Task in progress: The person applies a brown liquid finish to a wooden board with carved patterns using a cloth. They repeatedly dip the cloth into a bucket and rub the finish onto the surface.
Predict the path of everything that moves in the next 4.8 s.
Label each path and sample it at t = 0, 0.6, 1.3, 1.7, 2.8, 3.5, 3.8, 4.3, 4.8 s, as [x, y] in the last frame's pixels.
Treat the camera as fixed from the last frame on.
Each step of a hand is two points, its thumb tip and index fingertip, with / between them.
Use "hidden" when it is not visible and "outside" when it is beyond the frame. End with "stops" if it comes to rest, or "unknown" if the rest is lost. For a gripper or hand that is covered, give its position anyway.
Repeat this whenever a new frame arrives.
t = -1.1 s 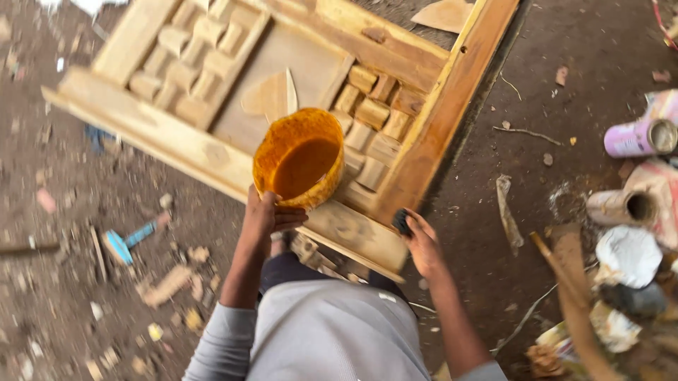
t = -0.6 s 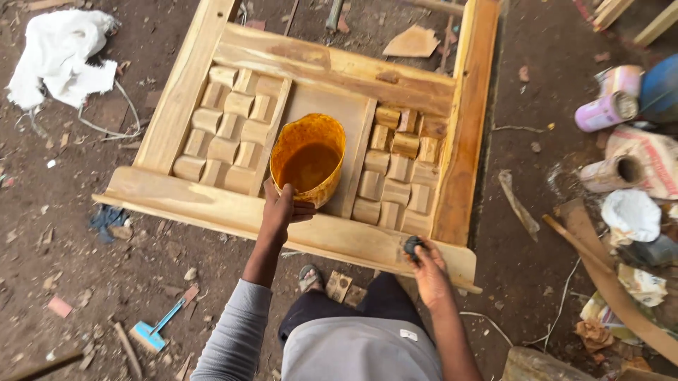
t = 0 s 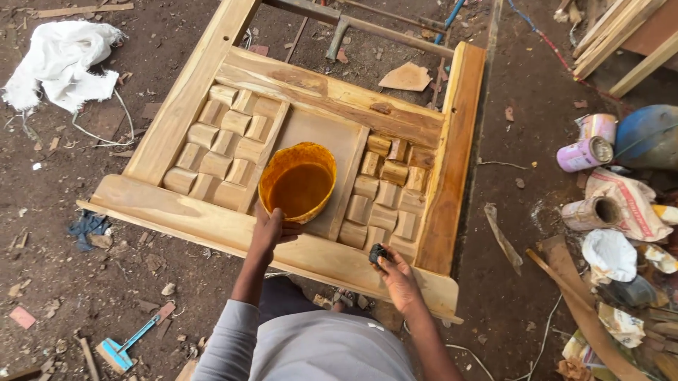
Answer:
dark wadded cloth: [377, 253] [340, 231] [327, 221] [333, 218] [343, 216] [338, 212] [335, 213] [347, 207] [343, 207]
left hand: [279, 209]/[274, 201] [285, 216]/[266, 196] stops
right hand: [382, 258]/[381, 243] [351, 235]/[349, 227] [325, 224]/[330, 214] [335, 218]/[339, 209] [345, 219]/[350, 210] [326, 223]/[344, 199] [329, 219]/[337, 198] [337, 212]/[351, 199] [334, 210]/[349, 196]

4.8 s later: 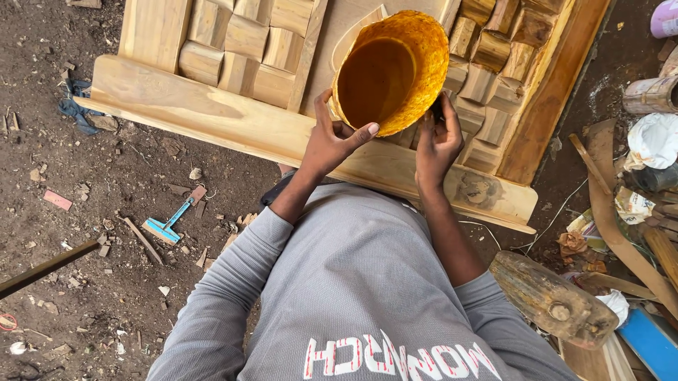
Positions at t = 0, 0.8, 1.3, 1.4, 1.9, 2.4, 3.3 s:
orange-stained plastic bucket: [390, 74] [391, 74] [402, 62] [399, 57] [394, 62] [389, 68] [390, 68]
dark wadded cloth: [436, 108] [441, 110] [469, 80] [459, 67] [418, 55] [389, 48] [402, 44]
left hand: [374, 129]/[330, 89] [374, 128]/[332, 85] [385, 115]/[344, 80] [383, 113]/[337, 75] [380, 113]/[337, 70] [380, 122]/[333, 83] [381, 121]/[331, 82]
right hand: [425, 113]/[445, 92] [433, 119]/[448, 95] [466, 91]/[470, 71] [457, 80]/[465, 59] [422, 62]/[425, 38] [393, 56]/[384, 37] [402, 51]/[394, 39]

